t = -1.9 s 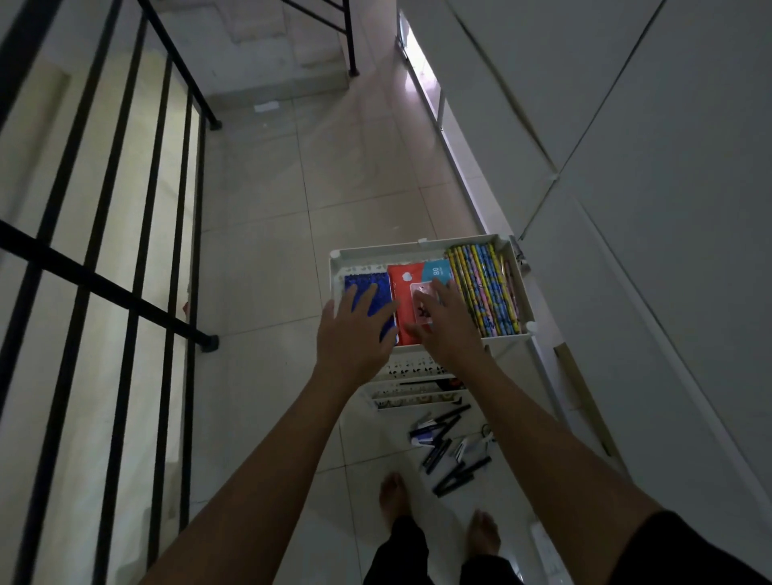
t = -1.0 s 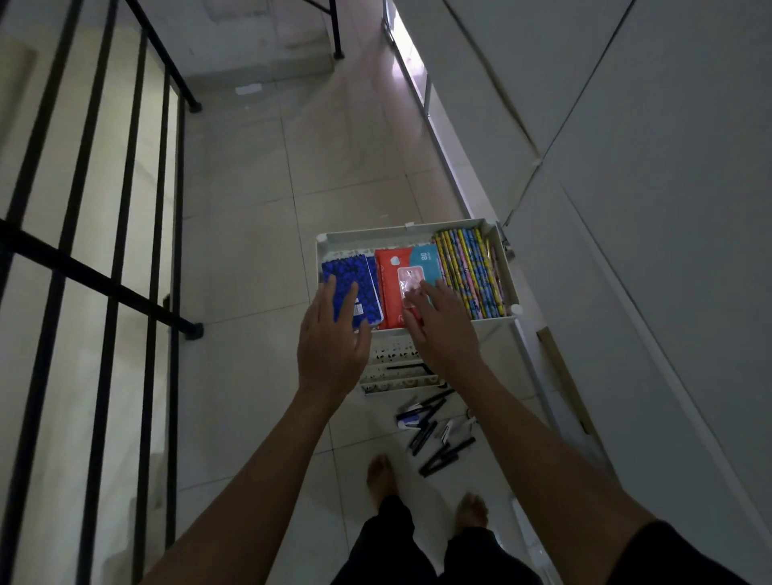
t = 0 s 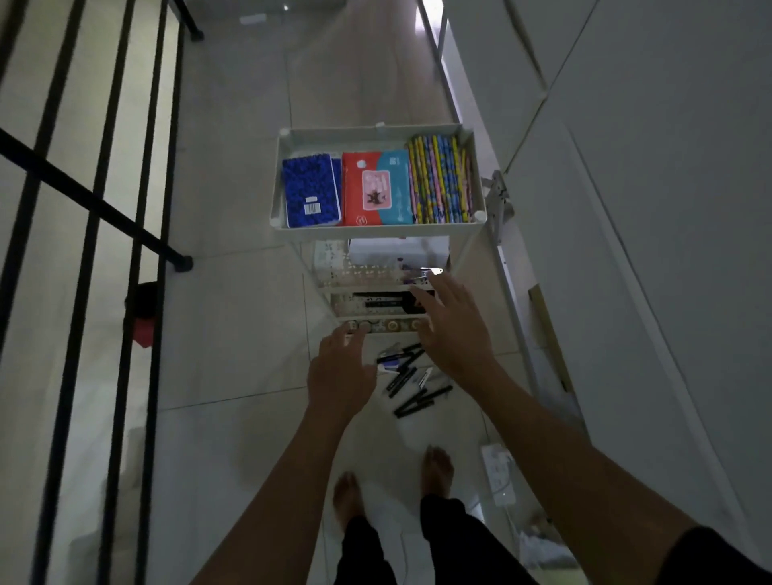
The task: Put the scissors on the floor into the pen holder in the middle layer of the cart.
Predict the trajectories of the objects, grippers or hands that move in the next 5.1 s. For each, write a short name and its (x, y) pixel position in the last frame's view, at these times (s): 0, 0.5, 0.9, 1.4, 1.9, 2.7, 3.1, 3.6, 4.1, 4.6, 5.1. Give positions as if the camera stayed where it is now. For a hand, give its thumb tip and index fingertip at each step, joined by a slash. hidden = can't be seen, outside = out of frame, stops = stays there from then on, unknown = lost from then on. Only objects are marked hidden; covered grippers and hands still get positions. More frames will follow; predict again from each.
large black and lime scissors: hidden (459, 364) (459, 364) (459, 364) (459, 364) (455, 359) (450, 353) (450, 349) (446, 349) (440, 356) (400, 324)
smaller black and lime scissors: hidden (461, 365) (461, 365) (461, 365) (461, 365) (460, 361) (458, 359) (458, 361) (462, 357) (458, 351) (434, 347)
black and green scissors: hidden (462, 367) (462, 367) (462, 367) (462, 367) (463, 362) (461, 359) (461, 363) (464, 362) (456, 356) (434, 354)
left hand: (369, 364)/(362, 324) (377, 394)/(375, 361) (385, 383)/(389, 368) (372, 359)/(378, 359) (439, 351)/(441, 348) (460, 368)/(451, 356) (452, 357)/(450, 352) (451, 349)/(453, 348) (448, 347)/(449, 343) (445, 353)/(445, 345) (405, 314)/(403, 305)
right hand: (425, 323)/(417, 287) (427, 403)/(429, 374) (426, 392)/(427, 378) (415, 359)/(418, 360) (454, 341)/(454, 336) (461, 350)/(473, 355) (456, 355)/(467, 348) (458, 354)/(466, 353) (461, 353)/(466, 350) (460, 345)/(462, 326) (437, 341)/(441, 328)

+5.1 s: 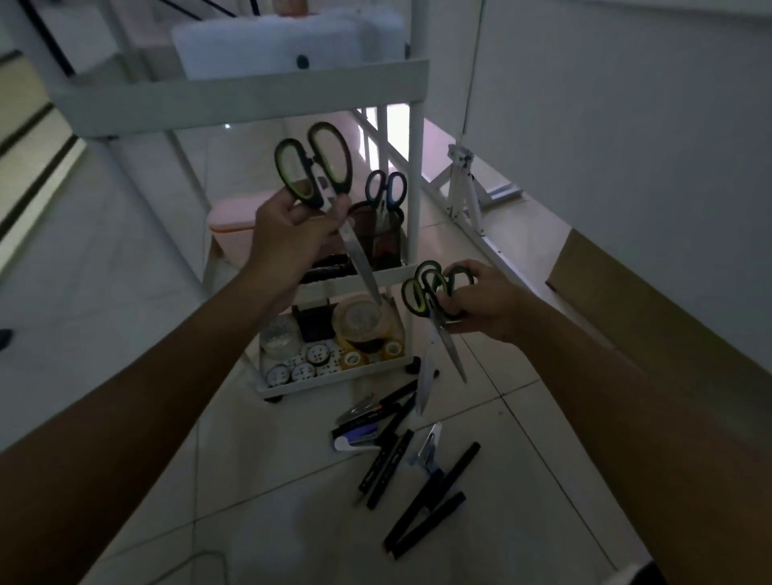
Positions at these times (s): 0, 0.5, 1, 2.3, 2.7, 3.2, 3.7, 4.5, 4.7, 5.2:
large black and lime scissors: (329, 199) (291, 186) (349, 195) (343, 187) stops
smaller black and lime scissors: (432, 311) (408, 288) (393, 272) (370, 247) (325, 177) (347, 198) (344, 197) (339, 196) (337, 195) hidden
black and green scissors: (437, 318) (411, 293) (400, 277) (390, 261) (413, 259) (405, 252) (385, 232) (315, 185) (304, 180) (355, 192)
left hand: (344, 204)/(336, 191) (292, 176)/(286, 187) (355, 192)/(341, 186) (356, 224)/(356, 215) (292, 162)/(295, 167) (345, 195)/(328, 170) (368, 189)/(370, 187) (262, 165)/(261, 168) (254, 182)/(248, 183) (325, 179)/(333, 141)
right hand: (435, 303)/(436, 276) (419, 286)/(423, 255) (400, 261)/(415, 236) (396, 233)/(401, 221) (414, 235)/(419, 220) (414, 226)/(413, 214) (391, 200)/(408, 196) (412, 192)/(408, 196) stops

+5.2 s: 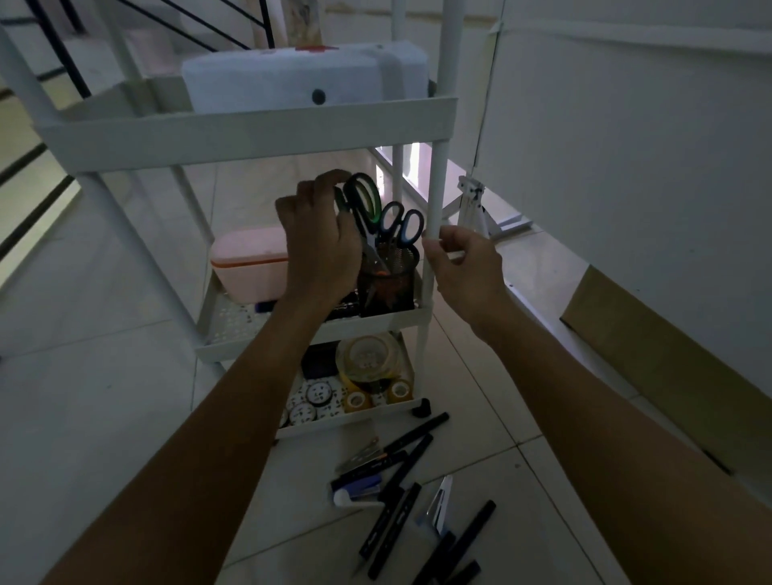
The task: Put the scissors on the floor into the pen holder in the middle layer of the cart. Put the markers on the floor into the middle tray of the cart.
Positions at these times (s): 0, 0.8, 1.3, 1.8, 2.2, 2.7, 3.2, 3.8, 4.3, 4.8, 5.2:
larger bunch of black markers: (390, 480) (390, 480) (390, 480) (390, 480) (398, 471) (415, 438) (407, 433) (391, 458) (387, 463) (395, 504) (401, 516)
smaller bunch of black markers: (456, 551) (456, 551) (456, 551) (456, 551) (456, 551) (456, 551) (456, 551) (421, 527) (420, 539) (430, 552) (431, 543)
left hand: (335, 214)/(344, 174) (359, 208)/(356, 215) (383, 302)/(373, 289) (380, 446)/(376, 457) (414, 467)/(408, 436) (423, 449)/(412, 434) (400, 440)/(399, 426) (393, 470)/(385, 452) (390, 468)/(387, 456) (393, 507)/(379, 505) (413, 520)/(390, 507)
right hand: (427, 234)/(424, 230) (430, 232)/(419, 232) (430, 303)/(445, 287) (406, 462)/(413, 458) (446, 457)/(439, 436) (450, 476)/(453, 452) (450, 494)/(454, 489) (452, 547)/(442, 525) (441, 573)/(433, 537) outside/(413, 554) (456, 524)/(469, 497)

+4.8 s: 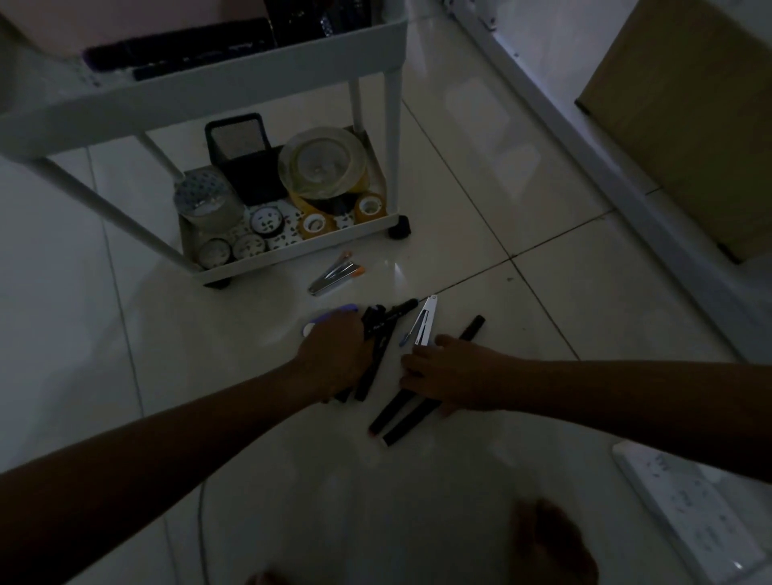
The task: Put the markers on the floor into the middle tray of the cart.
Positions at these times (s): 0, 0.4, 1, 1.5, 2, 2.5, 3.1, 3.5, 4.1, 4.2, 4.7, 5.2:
larger bunch of black markers: (372, 332) (379, 343) (363, 354) (321, 373) (297, 351) (160, 220) outside outside (57, 49) (26, 28) stops
smaller bunch of black markers: (416, 398) (423, 391) (402, 410) (406, 393) (410, 396) (351, 343) (236, 133) (252, 116) (265, 64) (254, 29) outside outside
left hand: (372, 334)/(356, 333) (395, 344)/(369, 334) (367, 379)/(349, 349) (351, 379)/(335, 361) (341, 361)/(326, 345) (225, 233)/(239, 241) outside (122, 59)/(118, 8) (110, 27)/(120, 5) outside outside outside
right hand: (439, 407)/(397, 373) (443, 343)/(457, 316) (437, 407)/(394, 375) (431, 402)/(406, 362) (423, 397)/(414, 374) (366, 349)/(372, 337) (261, 155)/(252, 139) (266, 141)/(270, 129) (249, 90)/(241, 71) (234, 54)/(230, 35) outside outside

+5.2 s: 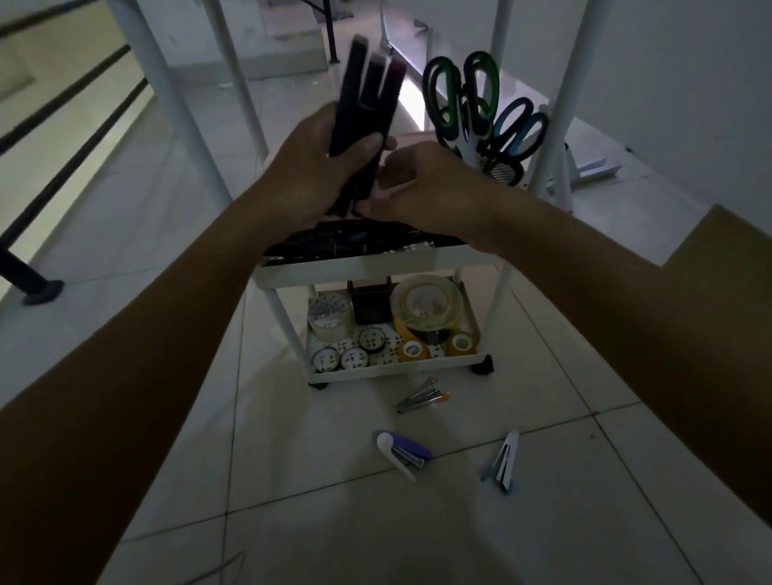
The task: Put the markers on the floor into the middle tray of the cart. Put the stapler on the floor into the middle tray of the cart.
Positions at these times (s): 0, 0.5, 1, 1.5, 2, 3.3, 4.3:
smaller bunch of black markers: (364, 123) (347, 202) (362, 213) (358, 217) stops
purple and white stapler: (402, 452) (402, 452) (402, 452) (402, 452) (402, 452) (430, 391) (416, 405)
white and light blue stapler: (503, 461) (503, 461) (503, 461) (503, 461) (503, 461) (488, 450) (472, 437)
left hand: (376, 138)/(379, 116) (355, 212)/(354, 201) (360, 234)/(362, 201) (370, 221)/(363, 200) (390, 325)/(380, 319) (430, 409)/(424, 374) (412, 426)/(406, 390)
right hand: (359, 200)/(362, 180) (419, 289)/(401, 249) (420, 298)/(399, 245) (409, 301)/(402, 246) (423, 323)/(412, 305) (498, 446)/(484, 430) (482, 440)/(477, 425)

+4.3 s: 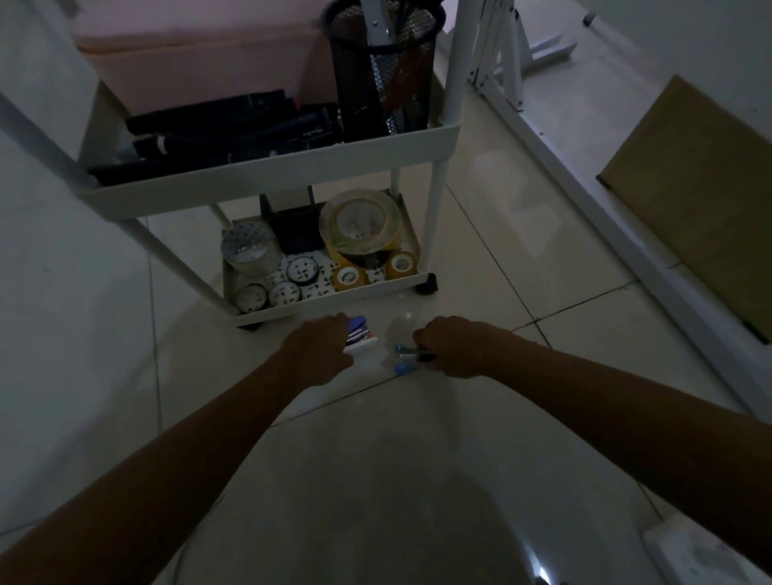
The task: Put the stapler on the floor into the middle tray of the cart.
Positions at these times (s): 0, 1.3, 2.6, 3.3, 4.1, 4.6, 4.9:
silver and orange stapler: (359, 339) hidden hidden hidden outside hidden hidden

